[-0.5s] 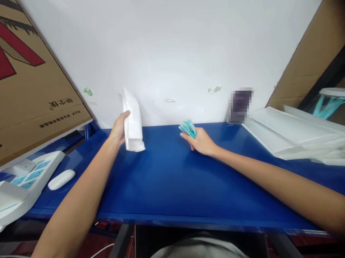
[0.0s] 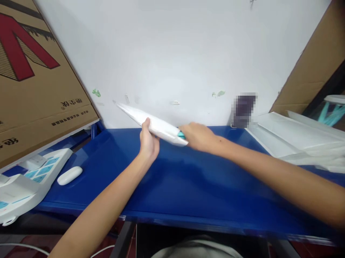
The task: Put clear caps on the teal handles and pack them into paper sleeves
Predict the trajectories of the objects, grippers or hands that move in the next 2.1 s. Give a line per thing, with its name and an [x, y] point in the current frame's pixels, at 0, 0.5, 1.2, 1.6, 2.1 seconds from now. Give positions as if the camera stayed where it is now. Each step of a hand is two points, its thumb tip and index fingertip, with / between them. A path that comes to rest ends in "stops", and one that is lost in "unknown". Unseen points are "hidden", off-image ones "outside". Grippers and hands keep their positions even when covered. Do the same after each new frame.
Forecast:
white paper sleeve: [154, 125] [172, 127] [257, 117] [293, 121] [300, 130]
bunch of teal handles with clear caps: [182, 134] [206, 96] hidden hidden hidden
left hand: [149, 118]/[152, 118] [166, 132]/[171, 125] [222, 129]/[251, 136] [252, 125]/[266, 155] [168, 133]/[163, 139]
right hand: [183, 140]/[183, 139] [174, 103]/[180, 104] unknown

